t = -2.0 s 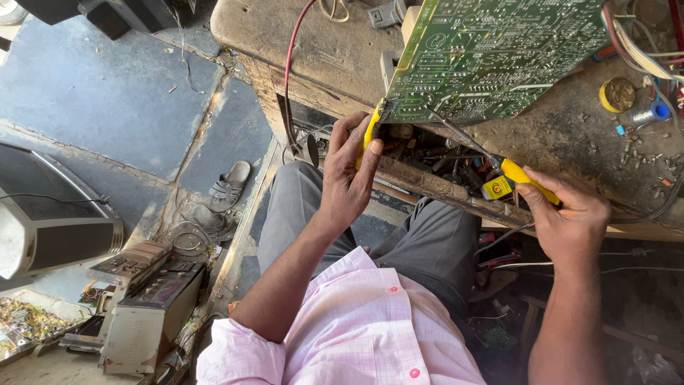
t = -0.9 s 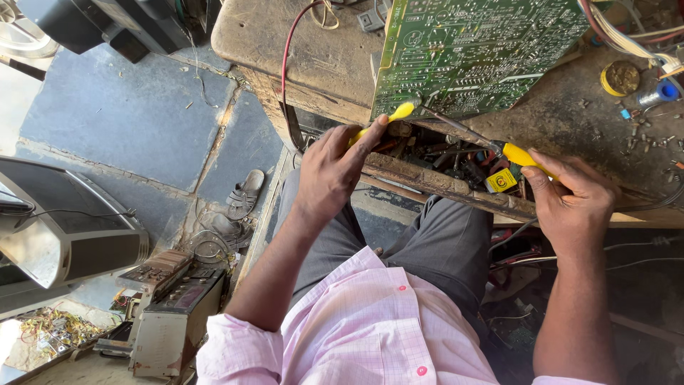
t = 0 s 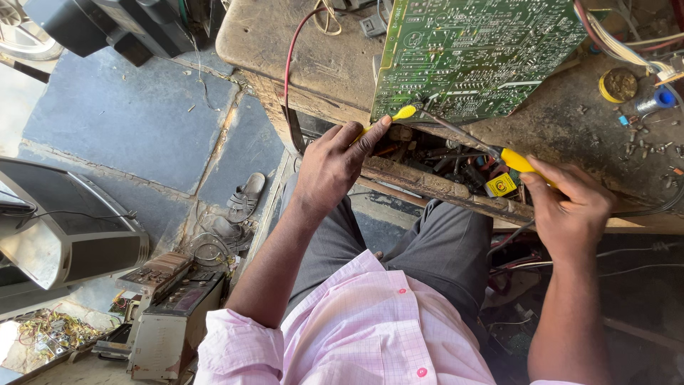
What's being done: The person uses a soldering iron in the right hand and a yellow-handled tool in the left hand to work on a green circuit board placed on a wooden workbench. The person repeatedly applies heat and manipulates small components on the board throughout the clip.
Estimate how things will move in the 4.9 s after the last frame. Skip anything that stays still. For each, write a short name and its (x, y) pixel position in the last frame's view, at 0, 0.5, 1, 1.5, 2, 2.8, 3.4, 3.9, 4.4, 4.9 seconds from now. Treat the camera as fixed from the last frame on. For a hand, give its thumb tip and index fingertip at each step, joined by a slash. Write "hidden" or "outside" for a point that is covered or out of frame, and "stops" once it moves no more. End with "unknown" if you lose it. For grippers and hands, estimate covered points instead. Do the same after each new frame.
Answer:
yellow-handled soldering iron: (504, 155) (548, 165) (508, 165) (503, 163) (500, 160) (501, 172) (511, 165) (512, 162) (512, 161) (508, 165)
yellow toothbrush: (385, 122) (384, 146) (376, 164) (365, 166) (363, 140) (366, 159) (358, 144) (349, 133) (364, 121) (369, 116)
left hand: (369, 150)/(395, 109) (371, 160)/(403, 137) (371, 181)/(386, 162) (361, 190)/(374, 162) (361, 166)/(366, 134) (344, 176)/(363, 155) (356, 164)/(354, 128) (350, 157)/(352, 130) (370, 146)/(370, 113) (378, 138)/(381, 107)
right hand: (528, 177)/(535, 165) (568, 182)/(575, 174) (530, 184)/(539, 175) (523, 182)/(532, 173) (518, 177)/(526, 165) (536, 188)/(542, 183) (534, 185)/(541, 175) (532, 181)/(541, 175) (534, 179)/(544, 175) (530, 186)/(542, 179)

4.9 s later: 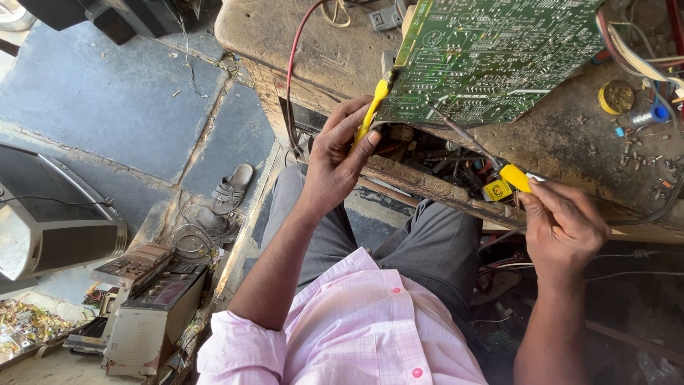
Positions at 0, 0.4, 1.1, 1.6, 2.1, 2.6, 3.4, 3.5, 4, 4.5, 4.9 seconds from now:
yellow-handled soldering iron: (502, 169) (501, 168) (498, 167) (505, 159) (503, 158) (501, 159) (572, 169) (556, 168) (515, 170) (500, 168) (503, 163)
yellow toothbrush: (370, 113) (369, 113) (368, 112) (370, 114) (368, 120) (378, 118) (384, 148) (389, 121) (378, 163) (354, 125) (367, 123)
left hand: (378, 136)/(382, 104) (378, 135)/(382, 104) (376, 135)/(380, 103) (378, 136)/(381, 103) (373, 139)/(375, 104) (365, 143)/(384, 111) (365, 165)/(393, 131) (366, 151)/(387, 114) (361, 172)/(387, 148) (352, 144)/(356, 115) (363, 143)/(371, 112)
right hand: (523, 191)/(534, 184) (520, 191)/(530, 180) (517, 189)/(525, 177) (526, 180)/(534, 171) (523, 178)/(531, 168) (519, 181)/(529, 170) (588, 199)/(597, 196) (577, 197)/(583, 194) (533, 194)/(542, 189) (516, 189)/(526, 181) (522, 185)/(532, 177)

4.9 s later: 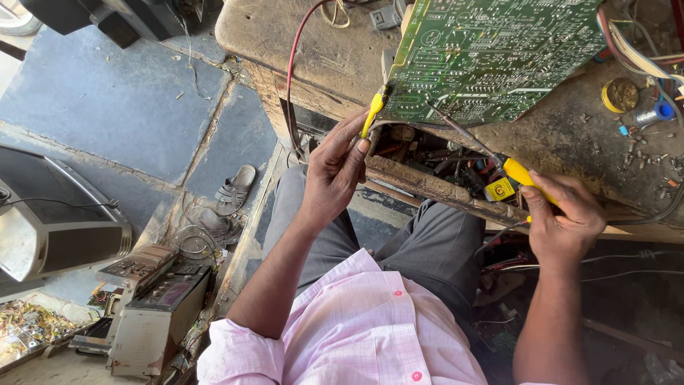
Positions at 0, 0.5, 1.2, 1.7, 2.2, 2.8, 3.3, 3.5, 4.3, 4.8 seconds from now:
yellow-handled soldering iron: (506, 163) (511, 165) (528, 150) (532, 139) (525, 140) (627, 161) (538, 161) (514, 161) (509, 162) (504, 164)
yellow toothbrush: (368, 123) (368, 126) (369, 124) (367, 125) (387, 114) (384, 127) (377, 158) (377, 151) (360, 114) (360, 114)
left hand: (365, 143)/(372, 112) (368, 145)/(374, 116) (371, 143)/(377, 113) (369, 140)/(372, 110) (371, 139)/(395, 108) (368, 152)/(399, 113) (357, 168)/(388, 146) (373, 168)/(379, 135) (368, 138)/(369, 103) (368, 138)/(368, 102)
right hand: (525, 185)/(535, 176) (532, 186)/(544, 178) (558, 168)/(569, 152) (566, 155)/(575, 139) (557, 154)/(566, 137) (642, 192)/(640, 180) (560, 185)/(568, 178) (539, 184)/(546, 177) (529, 182)/(540, 177) (523, 187)/(537, 180)

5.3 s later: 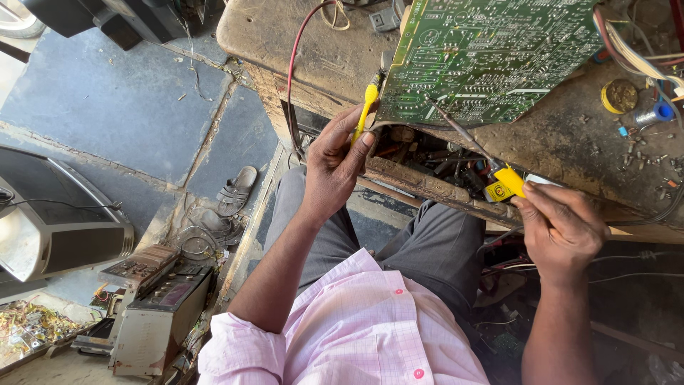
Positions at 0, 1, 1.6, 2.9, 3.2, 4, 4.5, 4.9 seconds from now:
yellow-handled soldering iron: (498, 172) (489, 180) (486, 179) (505, 166) (516, 160) (518, 156) (514, 153) (512, 153)
left hand: (370, 140)/(372, 108) (369, 140)/(368, 110) (373, 137)/(371, 106) (377, 135)/(376, 102) stops
right hand: (516, 196)/(528, 191) (507, 212)/(519, 199) (500, 209)/(512, 191) (525, 195)/(538, 182) (538, 185)/(548, 176) (536, 178)/(543, 163) (531, 173)/(538, 162) (528, 172)/(537, 161)

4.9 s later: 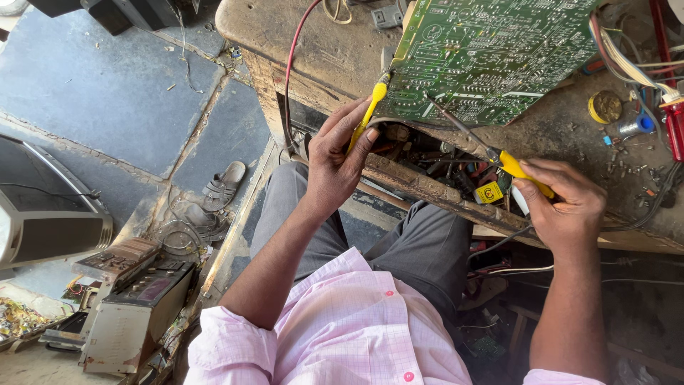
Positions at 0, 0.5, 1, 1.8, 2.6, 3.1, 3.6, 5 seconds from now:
yellow-handled soldering iron: (501, 158) (497, 156) (494, 157) (506, 173) (491, 167) (510, 150) (526, 130) (517, 134)
yellow toothbrush: (368, 113) (389, 117) (395, 112) (382, 147) (365, 111) (365, 110) (365, 110) (391, 113)
left hand: (375, 134)/(376, 101) (370, 139)/(396, 109) (374, 142)/(405, 100) (372, 163)/(400, 135) (370, 133)/(367, 99) (370, 131)/(369, 99) (369, 129)/(368, 99) (367, 144)/(397, 109)
right hand: (516, 177)/(524, 168) (512, 177)/(520, 167) (507, 179)/(516, 168) (520, 193)/(528, 189) (503, 188)/(513, 180) (535, 165)/(540, 160) (561, 134)/(565, 129) (545, 146)/(551, 134)

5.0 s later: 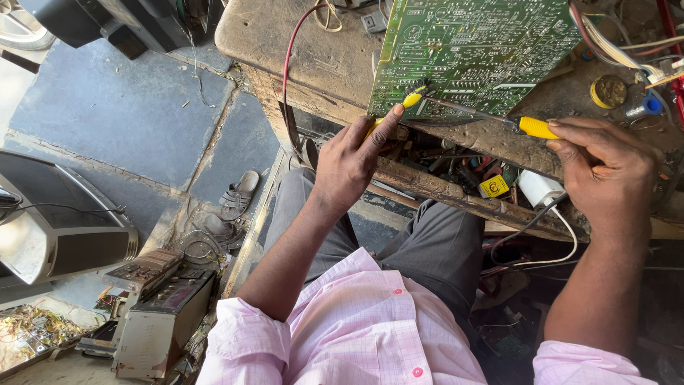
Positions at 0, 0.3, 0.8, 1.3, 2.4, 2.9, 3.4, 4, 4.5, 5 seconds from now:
yellow-handled soldering iron: (520, 125) (523, 128) (557, 154) (501, 167) (505, 151) (509, 145) (506, 146) (575, 157) (516, 158) (491, 170)
yellow toothbrush: (392, 113) (392, 115) (396, 125) (361, 150) (361, 126) (363, 117) (386, 123) (401, 150) (406, 170) (353, 136)
left hand: (371, 145)/(397, 109) (371, 148)/(397, 107) (382, 145)/(413, 107) (361, 167)/(362, 133) (363, 149)/(364, 114) (366, 141)/(364, 109) (381, 145)/(387, 113) (384, 162)/(416, 132) (393, 187)/(418, 162) (357, 156)/(358, 130)
right hand: (550, 135)/(556, 123) (559, 147)/(565, 134) (580, 172)/(589, 170) (520, 189)/(526, 184) (526, 169)/(531, 164) (539, 165)/(543, 154) (526, 162)/(532, 158) (583, 178)/(595, 173) (533, 180)/(540, 175) (507, 188)/(517, 183)

